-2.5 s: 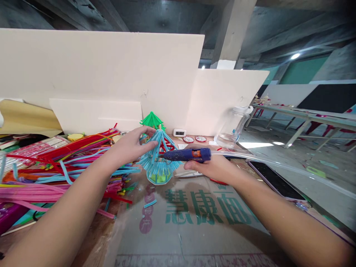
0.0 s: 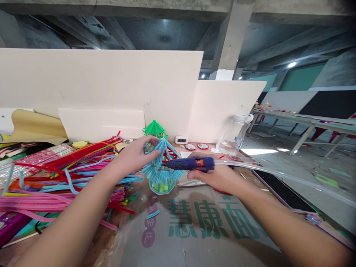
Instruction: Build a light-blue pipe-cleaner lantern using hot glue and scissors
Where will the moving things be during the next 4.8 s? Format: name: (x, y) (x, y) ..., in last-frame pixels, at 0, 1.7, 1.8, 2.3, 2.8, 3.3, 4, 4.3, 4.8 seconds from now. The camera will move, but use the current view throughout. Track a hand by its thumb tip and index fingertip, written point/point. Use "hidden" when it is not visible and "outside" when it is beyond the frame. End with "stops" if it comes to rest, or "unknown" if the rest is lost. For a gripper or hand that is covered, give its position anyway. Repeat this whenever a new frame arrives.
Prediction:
dark blue hot glue gun: (191, 164) (193, 145) (194, 148) (197, 147) stops
long light-blue pipe cleaner: hidden (125, 162) (125, 173) (132, 193) (158, 180) (163, 187) (185, 193) (192, 186) (200, 191)
left hand: (161, 150)/(161, 143) (130, 119)/(136, 123) (130, 115)/(137, 126) (153, 126)/(159, 123) (169, 118)/(174, 116) (170, 124)/(175, 122) (165, 137)/(165, 137) (165, 136)/(165, 137) (170, 139)/(167, 142)
right hand: (184, 173)/(188, 170) (193, 148)/(194, 148) (194, 151)/(195, 150) (208, 165)/(207, 162) (162, 149)/(163, 153) (161, 157)/(160, 166) (170, 164)/(176, 176) (177, 159)/(178, 168) (176, 158)/(177, 164)

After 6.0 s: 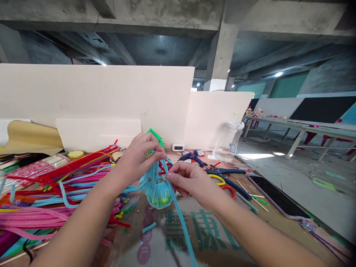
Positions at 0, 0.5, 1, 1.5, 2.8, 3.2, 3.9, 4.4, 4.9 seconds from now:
long light-blue pipe cleaner: (177, 208) (194, 205) (178, 208) (172, 204) (168, 204) (160, 196) (157, 201) (161, 203) (160, 204)
left hand: (166, 153)/(162, 157) (160, 147)/(158, 148) (160, 149)/(159, 152) (161, 149)/(160, 153) (161, 150)/(158, 153) (158, 149)/(156, 153) stops
right hand: (165, 174)/(170, 179) (170, 173)/(174, 177) (168, 177)/(173, 186) (165, 176)/(169, 185) (160, 177)/(164, 185) (159, 186)/(169, 201) (156, 191)/(159, 202) (156, 185)/(159, 196) (156, 184)/(158, 195)

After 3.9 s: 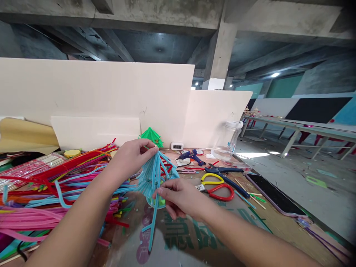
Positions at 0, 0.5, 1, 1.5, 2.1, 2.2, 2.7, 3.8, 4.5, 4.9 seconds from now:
light-blue pipe-cleaner lantern: (156, 179) (155, 179) (156, 179) (156, 178) (159, 179) (160, 179) (163, 179) stops
long light-blue pipe cleaner: (157, 200) (161, 203) (160, 203) (160, 203) (158, 191) (159, 195) (161, 192) stops
left hand: (159, 148)/(156, 152) (158, 148)/(155, 153) (157, 148)/(154, 152) (162, 167)/(159, 150) (160, 171)/(161, 148) (161, 173)/(161, 147) (163, 177)/(167, 148) (164, 176)/(171, 149) stops
right hand: (156, 190)/(159, 201) (156, 185)/(158, 195) (156, 183)/(158, 195) (157, 182)/(158, 194) (168, 172)/(170, 180) (168, 171)/(171, 178) (169, 177)/(166, 176) (168, 178)/(169, 182) (168, 175)/(171, 183) (170, 173)/(176, 184)

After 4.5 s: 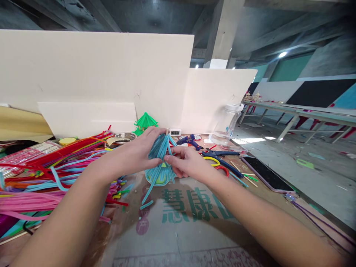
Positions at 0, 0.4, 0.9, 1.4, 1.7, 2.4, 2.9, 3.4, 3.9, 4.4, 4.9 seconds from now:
left hand: (160, 159)/(169, 133) (160, 160)/(169, 133) (163, 161)/(170, 133) (161, 161)/(169, 133) (161, 160)/(168, 131) (165, 141)/(164, 135) (164, 141)/(166, 136) (166, 141)/(165, 137) (163, 138)/(162, 135) (161, 143)/(161, 131) (158, 157)/(160, 129)
right hand: (164, 158)/(168, 165) (166, 156)/(172, 166) (178, 149)/(170, 146) (179, 142)/(170, 143) (180, 140)/(184, 142) (168, 152)/(165, 155) (168, 154)/(166, 158) (172, 147)/(170, 148) (171, 151)/(163, 148) (182, 143)/(180, 147) (168, 178)/(163, 160)

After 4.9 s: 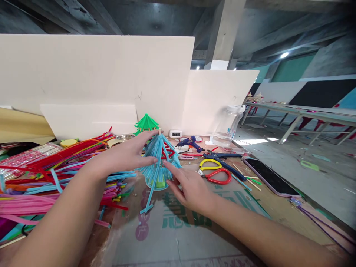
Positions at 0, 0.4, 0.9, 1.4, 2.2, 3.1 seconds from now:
left hand: (158, 160)/(160, 131) (158, 160)/(164, 132) (158, 156)/(161, 131) (159, 158)/(163, 131) (165, 160)/(169, 134) (163, 158)/(165, 131)
right hand: (168, 181)/(163, 163) (166, 179)/(161, 159) (174, 165)/(171, 165) (165, 162)/(169, 169) (165, 162)/(172, 172) (168, 160)/(177, 171)

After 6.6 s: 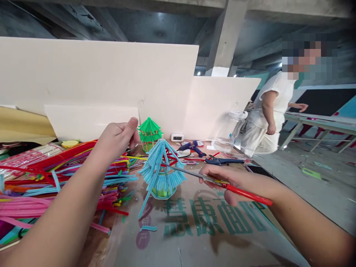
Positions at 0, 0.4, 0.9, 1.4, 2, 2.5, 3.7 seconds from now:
red and yellow handled scissors: (214, 181) (210, 187) (203, 184) (200, 185) (198, 185) (197, 185) hidden
left hand: (139, 118)/(137, 142) (155, 138)/(157, 134) (165, 149)/(167, 141) (166, 149)/(166, 141) (166, 149)/(167, 142) (167, 149)/(167, 142) (167, 146)/(166, 138)
right hand: (219, 200)/(205, 184) (217, 198)/(207, 192) (203, 196)/(198, 188) (202, 194)/(194, 190) (199, 197)/(197, 192) (200, 192)/(192, 193) unknown

